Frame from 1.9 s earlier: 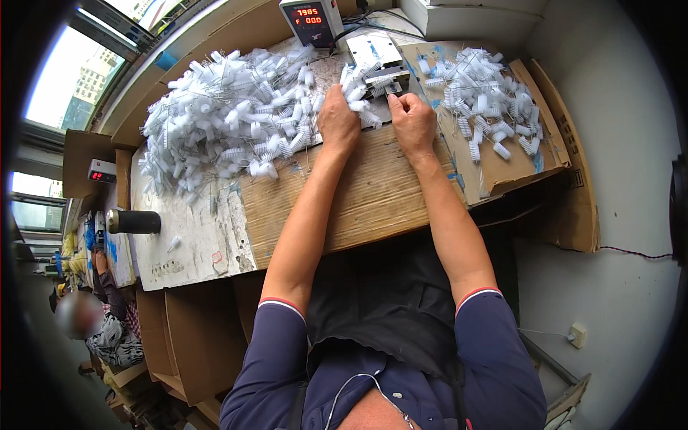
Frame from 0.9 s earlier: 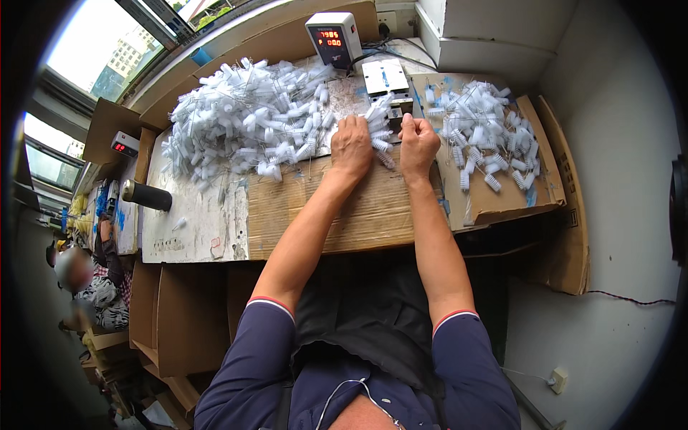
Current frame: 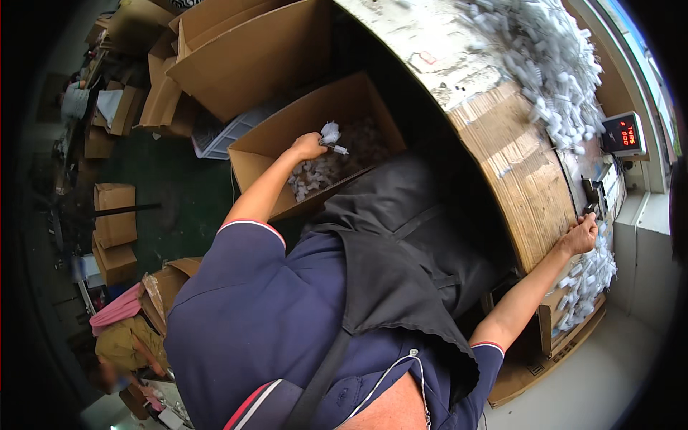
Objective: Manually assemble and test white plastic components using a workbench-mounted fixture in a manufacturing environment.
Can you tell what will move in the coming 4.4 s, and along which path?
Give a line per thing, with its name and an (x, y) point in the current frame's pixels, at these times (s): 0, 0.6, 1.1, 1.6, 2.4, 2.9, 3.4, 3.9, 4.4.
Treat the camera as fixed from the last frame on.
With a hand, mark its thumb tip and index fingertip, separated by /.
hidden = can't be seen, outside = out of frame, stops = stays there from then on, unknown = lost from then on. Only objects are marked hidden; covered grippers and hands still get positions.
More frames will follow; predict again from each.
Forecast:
small white bristle brush: hidden hidden hidden hidden (571, 218) (585, 203) (586, 200) hidden hidden
left hand: (321, 147)/(321, 142) (383, 116)/(388, 113) (555, 230)/(564, 232) (575, 209)/(577, 206) (588, 165)/(590, 164) (586, 171)/(588, 171) (585, 182)/(588, 175) (580, 179)/(583, 179) (570, 181)/(576, 180)
right hand: (594, 212)/(586, 216) (569, 212)/(566, 215) (578, 274)/(583, 275) (583, 257)/(586, 264) (565, 225)/(568, 231) (580, 207)/(576, 213) (585, 207)/(579, 214) (582, 254)/(585, 259) (570, 261)/(574, 266)

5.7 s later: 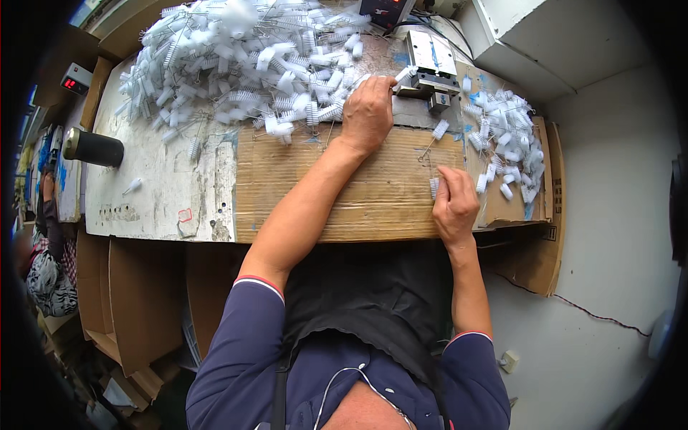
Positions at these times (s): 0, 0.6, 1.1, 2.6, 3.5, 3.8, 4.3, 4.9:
small white bristle brush: (404, 75) (387, 65) (396, 72) hidden hidden hidden hidden hidden
small white bristle brush: (434, 187) (428, 126) (427, 99) hidden hidden hidden hidden hidden
small white bristle brush: (440, 130) (440, 130) hidden (436, 121) (425, 100) (425, 95) hidden hidden
bunch of white bristle brushes: hidden hidden hidden (418, 91) (408, 80) (413, 84) (416, 90) (421, 95)
small white bristle brush: hidden hidden hidden hidden hidden hidden (472, 138) (457, 124)
left hand: (390, 90)/(392, 82) (380, 84)/(377, 72) (384, 83)/(383, 76) (395, 97)/(400, 93) (390, 88)/(387, 83) (395, 91)/(392, 86) (396, 93)/(395, 90) (397, 102)/(399, 100)
right hand: (446, 181)/(443, 168) (432, 142)/(435, 150) (430, 111)/(432, 121) (434, 134)/(439, 142) (425, 108)/(427, 116) (425, 103)/(428, 114) (481, 143)/(486, 148) (460, 142)/(462, 149)

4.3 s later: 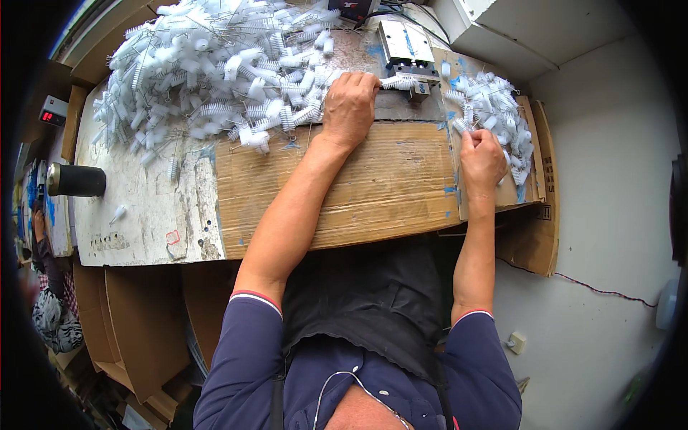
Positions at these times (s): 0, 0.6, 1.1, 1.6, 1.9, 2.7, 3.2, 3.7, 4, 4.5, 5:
bunch of white bristle brushes: (398, 83) (404, 88) (382, 67) (385, 70) (395, 80) (402, 88) (381, 69) (375, 63) (377, 62) (396, 80) (399, 85)
small white bristle brush: (460, 127) (442, 114) (408, 95) (407, 87) hidden hidden hidden hidden hidden hidden hidden
small white bristle brush: hidden hidden hidden hidden hidden (449, 145) (439, 134) (408, 93) (409, 90) hidden hidden
left hand: (378, 88)/(376, 85) (379, 97)/(381, 95) (368, 81)/(369, 74) (370, 81)/(372, 73) (376, 88)/(380, 81) (378, 96)/(383, 89) (363, 87)/(366, 77) (366, 83)/(363, 71) (362, 81)/(363, 70) (374, 86)/(376, 79) (376, 93)/(380, 84)
right hand: (469, 131)/(475, 136) (447, 132)/(450, 139) (410, 111)/(414, 121) (411, 103)/(412, 113) (447, 129)/(449, 135) (453, 153)/(460, 146) (449, 145)/(453, 146) (411, 105)/(413, 111) (413, 99)/(413, 108) (475, 149)/(478, 153) (474, 179)/(478, 175)

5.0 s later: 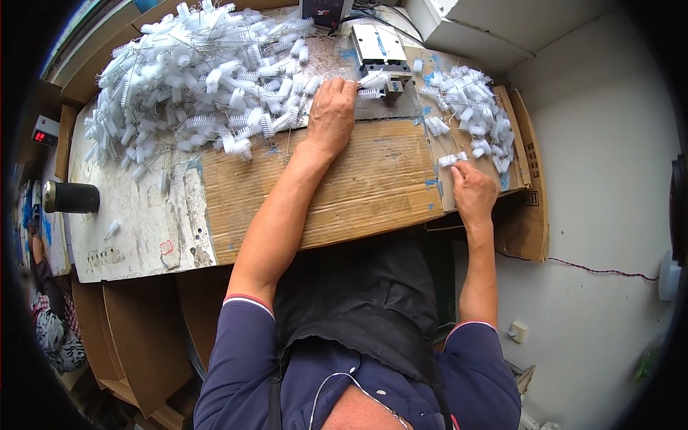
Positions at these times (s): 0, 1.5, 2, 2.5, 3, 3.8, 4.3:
bunch of white bristle brushes: (372, 85) (346, 69) (364, 80) (376, 91) (359, 83) (367, 86) (371, 89)
small white bristle brush: (447, 160) (382, 91) hidden hidden hidden hidden hidden
small white bristle brush: (456, 156) (456, 156) (456, 156) (427, 131) (396, 109) hidden hidden
small white bristle brush: hidden (440, 158) (440, 158) (440, 158) (440, 158) (440, 158) (417, 147)
left hand: (350, 95)/(354, 86) (333, 88)/(332, 78) (338, 90)/(343, 79) (348, 95)/(354, 86) (335, 93)/(340, 82) (342, 93)/(349, 82) (343, 93)/(352, 82)
right hand: (455, 170)/(459, 167) (386, 100)/(388, 107) (390, 102)/(397, 113) (443, 143)/(447, 144) (407, 128)/(410, 131) (390, 100)/(395, 109) (427, 156)/(431, 152)

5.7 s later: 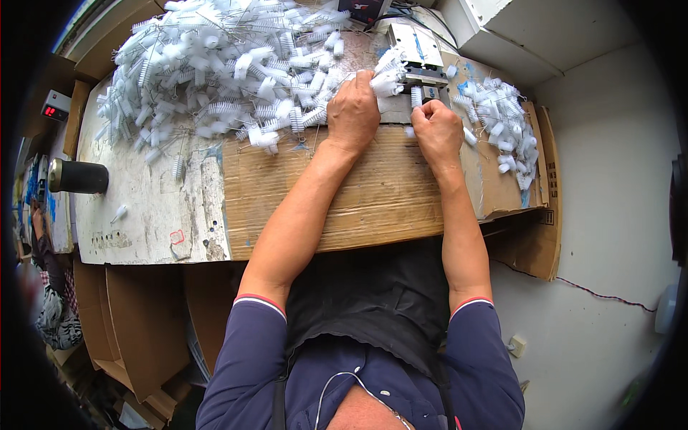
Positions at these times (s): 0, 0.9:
bunch of white bristle brushes: (388, 75) (401, 85)
right hand: (418, 110)/(419, 115) (439, 138)/(437, 132)

